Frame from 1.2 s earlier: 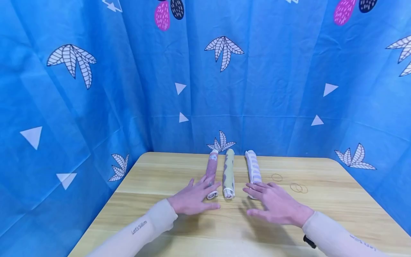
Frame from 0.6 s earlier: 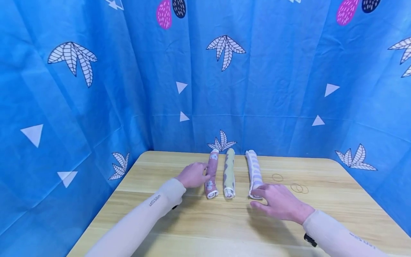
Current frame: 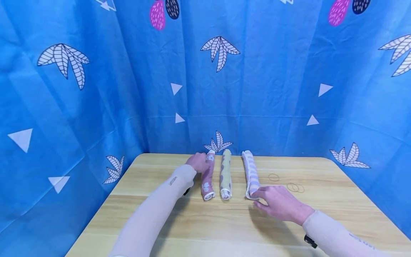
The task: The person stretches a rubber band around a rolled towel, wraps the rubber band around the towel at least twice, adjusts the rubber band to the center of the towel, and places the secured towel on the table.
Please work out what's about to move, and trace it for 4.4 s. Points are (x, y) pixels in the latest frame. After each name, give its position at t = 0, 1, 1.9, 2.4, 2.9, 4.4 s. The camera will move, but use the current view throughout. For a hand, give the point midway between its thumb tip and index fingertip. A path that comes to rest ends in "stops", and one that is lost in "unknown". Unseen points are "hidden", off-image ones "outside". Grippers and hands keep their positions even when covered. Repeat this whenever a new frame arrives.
left hand: (206, 166) (208, 164) (206, 162) (212, 164) (213, 169) (219, 178)
right hand: (251, 202) (254, 204) (254, 202) (255, 202) (256, 203) (264, 201)

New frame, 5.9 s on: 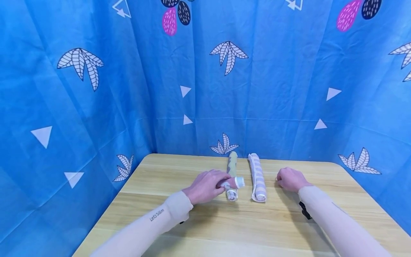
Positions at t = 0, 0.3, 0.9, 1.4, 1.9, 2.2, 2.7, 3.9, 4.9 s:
thin tan rubber band: (278, 181) (277, 181) (276, 181) (275, 185) (274, 184) (273, 182) (270, 182) (257, 187) (249, 184)
left hand: (226, 184) (227, 185) (227, 186) (227, 186) (227, 185) (228, 186) (227, 185) (230, 185) (234, 188)
right hand: (276, 183) (278, 183) (273, 182) (273, 187) (275, 185) (274, 185) (269, 179) (249, 190) (239, 186)

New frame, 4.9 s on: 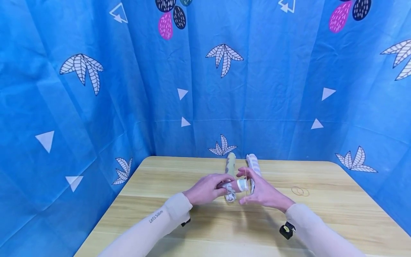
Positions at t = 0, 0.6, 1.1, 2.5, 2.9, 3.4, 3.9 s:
pink floral rolled towel: (222, 186) (226, 188) (228, 188) (224, 188) (218, 192) (216, 194) (216, 197)
thin tan rubber band: (245, 183) (240, 186) (236, 183) (244, 184) (245, 175) (245, 170) (250, 167)
left hand: (231, 188) (233, 189) (234, 191) (233, 182) (228, 176) (227, 173) (229, 179)
right hand: (236, 186) (231, 187) (228, 187) (244, 173) (250, 162) (242, 166) (243, 162)

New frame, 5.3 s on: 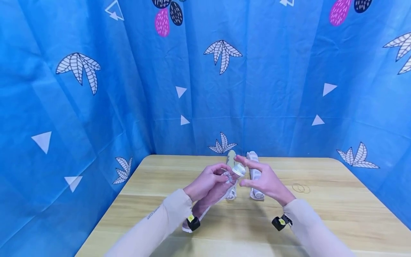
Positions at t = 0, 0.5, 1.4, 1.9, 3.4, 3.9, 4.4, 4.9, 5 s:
thin tan rubber band: (243, 169) (234, 179) (230, 180) (233, 183) hidden hidden hidden hidden hidden
left hand: (229, 175) (227, 178) (223, 179) (230, 183) (233, 193) (235, 186) (236, 186) (235, 190) (234, 192)
right hand: (235, 170) (229, 182) (236, 176) (233, 183) (236, 185) (237, 180) (237, 182) (236, 184) (236, 185)

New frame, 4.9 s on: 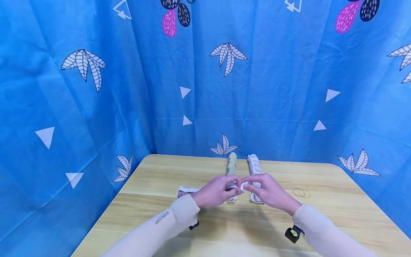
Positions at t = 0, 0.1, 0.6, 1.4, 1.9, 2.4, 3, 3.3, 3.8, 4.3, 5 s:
pink floral rolled towel: (213, 191) (213, 191) (215, 190) (216, 194) (218, 194) (219, 194) (217, 195) (220, 197) stops
left hand: (237, 192) (237, 194) (241, 186) (235, 197) (235, 197) (238, 196) (233, 199) (234, 198) (233, 192) (240, 190) (235, 197)

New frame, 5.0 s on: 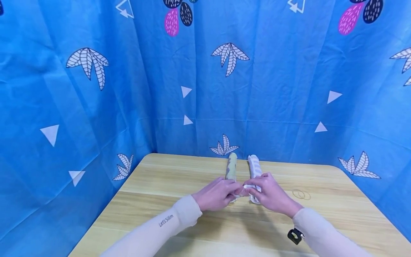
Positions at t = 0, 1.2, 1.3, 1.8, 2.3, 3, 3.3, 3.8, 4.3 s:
left hand: (234, 197) (239, 194) (241, 193) (237, 196) (233, 197) (240, 195) (243, 192) (234, 200) (239, 197)

